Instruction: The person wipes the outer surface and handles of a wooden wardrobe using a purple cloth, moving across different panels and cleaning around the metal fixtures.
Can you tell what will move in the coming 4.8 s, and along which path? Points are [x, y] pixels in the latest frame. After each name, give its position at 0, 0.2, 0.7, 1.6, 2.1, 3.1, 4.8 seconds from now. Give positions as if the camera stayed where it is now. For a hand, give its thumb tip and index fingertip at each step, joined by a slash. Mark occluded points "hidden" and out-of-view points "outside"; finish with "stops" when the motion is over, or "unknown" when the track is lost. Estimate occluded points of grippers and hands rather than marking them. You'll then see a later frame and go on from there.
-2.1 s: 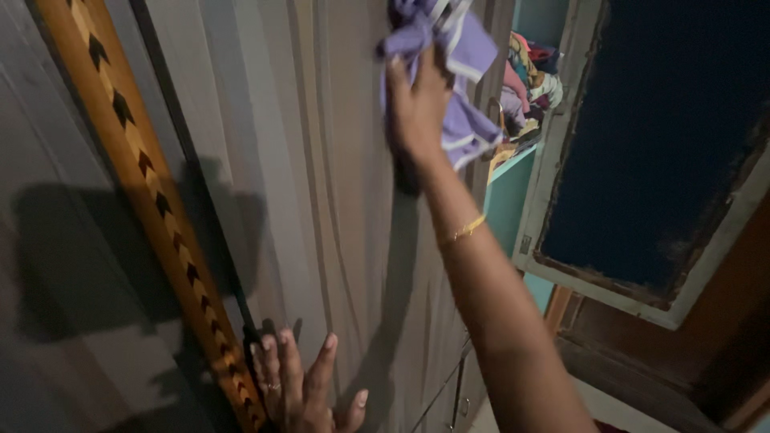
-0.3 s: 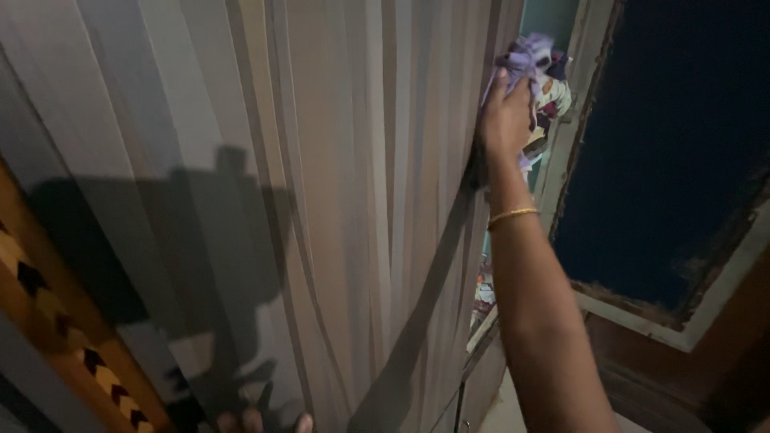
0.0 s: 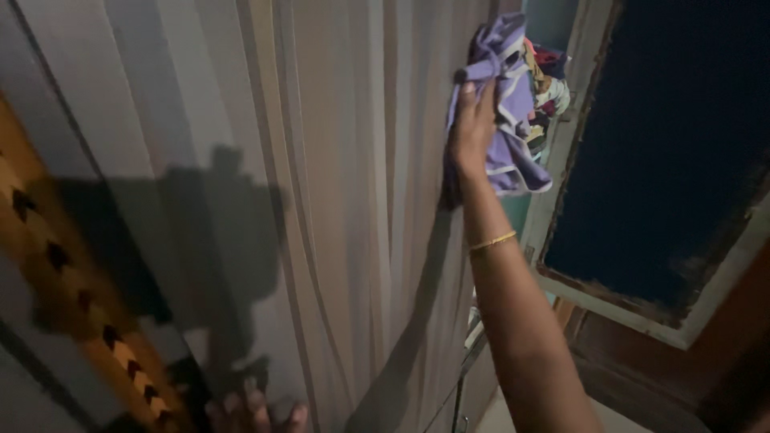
purple cloth with white trim: [505, 102] [469, 113] [346, 246] [514, 114] [512, 177] [380, 267] [485, 258]
right hand: [470, 87]/[494, 75] [430, 116]/[455, 93] [289, 304]/[298, 247] [483, 111]/[505, 99] [489, 177]/[505, 172] [340, 299]/[351, 261] [475, 254]/[488, 247]

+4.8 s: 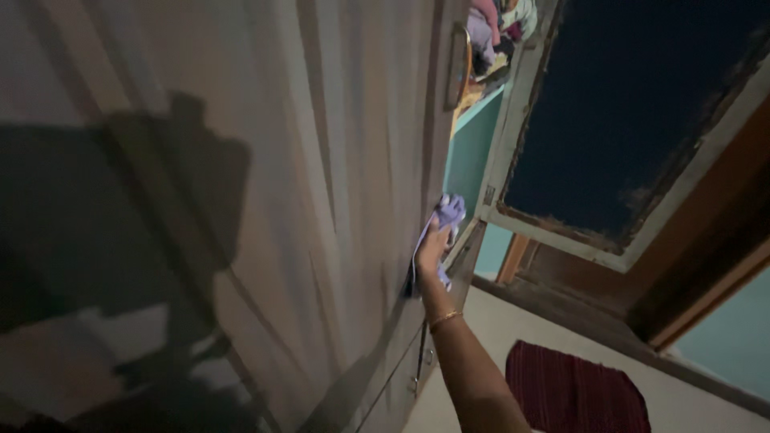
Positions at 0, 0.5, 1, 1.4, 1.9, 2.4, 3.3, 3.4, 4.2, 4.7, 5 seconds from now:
purple cloth with white trim: [446, 224] [446, 226] [356, 388] [309, 417] [412, 297] [370, 320] [431, 259] [427, 280] [424, 314] [399, 350] outside
right hand: [435, 220]/[450, 211] [425, 223]/[438, 218] [260, 412]/[283, 363] outside/[279, 390] [391, 299]/[405, 283] [338, 332]/[349, 305] [415, 255]/[418, 254] [416, 277]/[421, 276] [412, 306]/[421, 298] [378, 356]/[391, 337] [363, 406]/[375, 397]

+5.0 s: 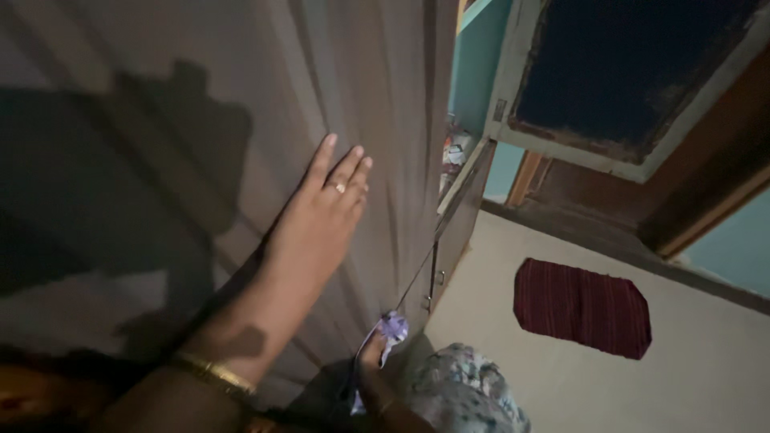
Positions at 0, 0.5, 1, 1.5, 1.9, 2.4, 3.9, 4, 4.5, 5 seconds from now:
purple cloth with white trim: [387, 334] [363, 328] [390, 258] [403, 290] [405, 209] [359, 245] outside outside [343, 91] [296, 302]
left hand: [352, 228]/[369, 181] [359, 227]/[369, 175] [409, 229]/[384, 172] [407, 228]/[382, 175] [419, 188]/[407, 113] [407, 163]/[389, 71] [343, 228]/[340, 162] [342, 230]/[340, 164] [386, 260]/[391, 244] [421, 398]/[427, 368]
right hand: [377, 303]/[387, 297] [339, 331]/[351, 324] [332, 248]/[348, 220] [395, 275]/[399, 270] [368, 197]/[381, 173] [276, 263]/[282, 207] outside outside [287, 132]/[292, 96] [268, 284]/[270, 248]

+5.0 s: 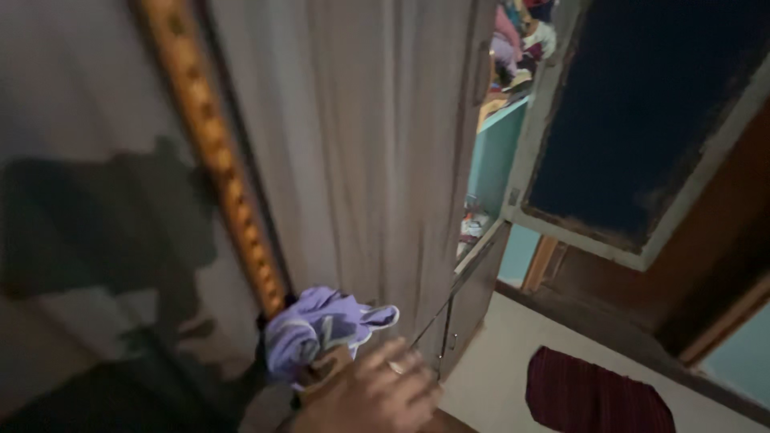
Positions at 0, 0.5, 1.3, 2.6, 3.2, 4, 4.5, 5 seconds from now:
purple cloth with white trim: [322, 330] [322, 277] [333, 212] [280, 133] [281, 139] [261, 110] [248, 92] [274, 211]
left hand: [425, 413]/[431, 389] [303, 421]/[309, 385] [351, 300]/[348, 243] [252, 356]/[235, 316] [254, 357]/[244, 321] unknown
right hand: [303, 310]/[310, 280] [288, 306]/[298, 268] [306, 247]/[326, 217] [263, 61]/outside [212, 111]/[229, 14] unknown

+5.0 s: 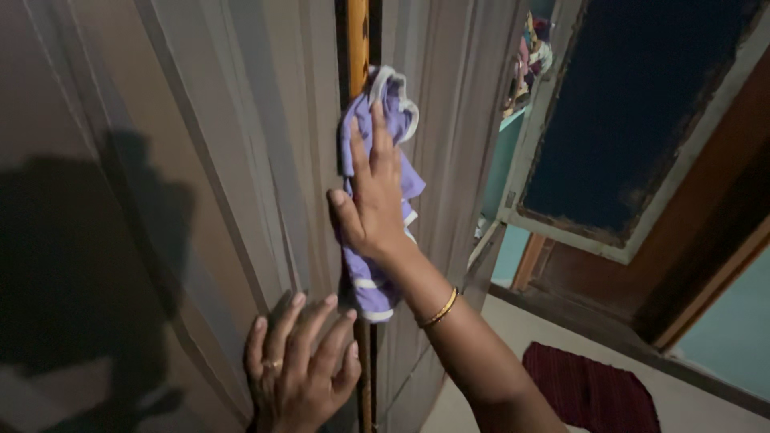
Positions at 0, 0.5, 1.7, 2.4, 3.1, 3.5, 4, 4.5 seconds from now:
purple cloth with white trim: [379, 186] [395, 276] [387, 406] outside outside outside [402, 419] outside
left hand: [352, 342]/[349, 314] [406, 211]/[412, 169] [390, 280]/[401, 246] [371, 302]/[404, 262] [421, 367]/[422, 339] [421, 351]/[425, 335] [403, 361]/[403, 339] [413, 360]/[410, 339]
right hand: [333, 190]/[356, 122] [342, 275]/[355, 224] outside/[367, 410] outside [387, 428]/[390, 431] outside [397, 397]/[396, 391] outside/[379, 427]

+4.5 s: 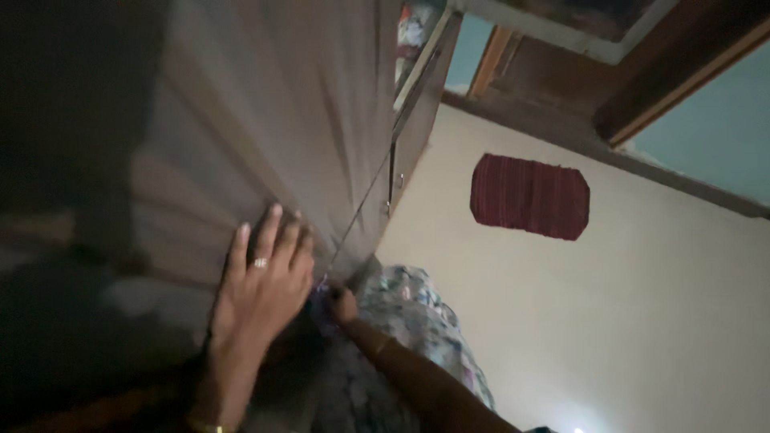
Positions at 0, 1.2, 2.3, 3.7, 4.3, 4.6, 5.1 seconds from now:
purple cloth with white trim: [322, 306] [394, 159] [407, 131] [393, 160] [366, 206] [365, 209] [345, 251]
left hand: [312, 262]/[307, 232] [394, 211]/[394, 186] [427, 174]/[426, 169] [434, 190]/[434, 176] [419, 248]/[424, 223] [410, 281]/[409, 261] [394, 325]/[392, 303]
right hand: [319, 285]/[322, 274] [397, 145]/[402, 136] [402, 128]/[403, 111] [388, 161]/[391, 149] [364, 192]/[365, 172] [363, 195]/[373, 174] [344, 234]/[344, 219]

